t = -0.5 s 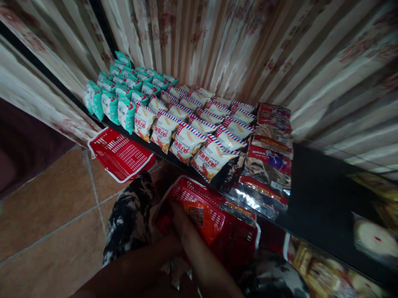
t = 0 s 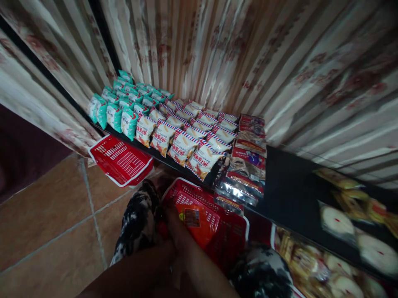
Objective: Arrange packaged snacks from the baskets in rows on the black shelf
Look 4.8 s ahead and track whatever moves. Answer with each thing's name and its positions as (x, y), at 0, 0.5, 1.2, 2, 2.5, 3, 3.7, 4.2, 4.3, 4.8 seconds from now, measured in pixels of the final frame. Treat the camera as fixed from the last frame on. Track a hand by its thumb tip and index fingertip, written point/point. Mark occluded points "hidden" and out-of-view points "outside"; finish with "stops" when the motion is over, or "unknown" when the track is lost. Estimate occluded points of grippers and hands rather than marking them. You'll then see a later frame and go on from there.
red and purple foil snack packet: hidden (206, 251) outside (263, 231) (285, 223) (270, 157) (257, 142) stops
right hand: (160, 202)/(159, 203) (212, 240)/(206, 231) (293, 292)/(268, 258) (284, 261)/(261, 235) (322, 229)/(303, 214) (293, 146)/(289, 146) (273, 141)/(269, 135) (269, 142)/(265, 138) (268, 142)/(265, 138) (266, 142)/(265, 138)

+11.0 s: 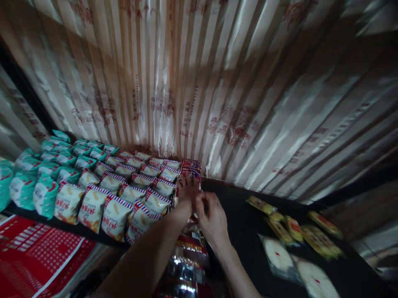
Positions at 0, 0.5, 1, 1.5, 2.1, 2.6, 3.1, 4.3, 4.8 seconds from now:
left hand: (198, 188)/(195, 176) (199, 188)/(193, 176) (201, 188)/(194, 176) (204, 185)/(196, 175) (189, 252)/(200, 241) outside outside/(178, 282) (196, 202)/(194, 188) (198, 201)/(193, 188)
right hand: (199, 196)/(196, 197) (182, 247)/(179, 228) (180, 248)/(177, 228) (181, 249)/(178, 228) (229, 249)/(218, 231) (211, 218)/(206, 206) (206, 217)/(201, 203) (206, 204)/(198, 192) (210, 208)/(202, 197)

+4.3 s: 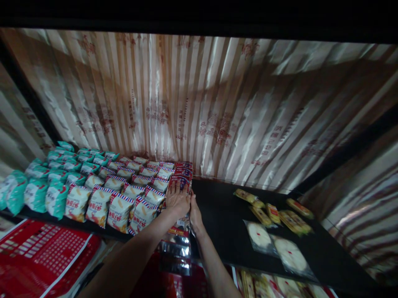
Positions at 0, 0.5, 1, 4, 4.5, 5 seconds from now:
right hand: (195, 195)/(189, 188) (199, 199)/(194, 193) (201, 206)/(197, 199) outside outside outside

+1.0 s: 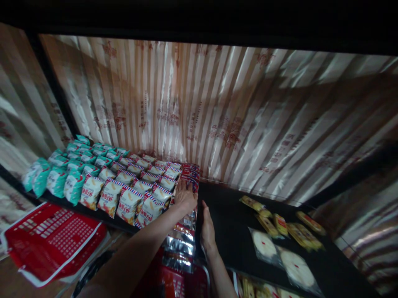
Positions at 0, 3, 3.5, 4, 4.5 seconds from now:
right hand: (206, 208)/(202, 201) outside outside outside outside

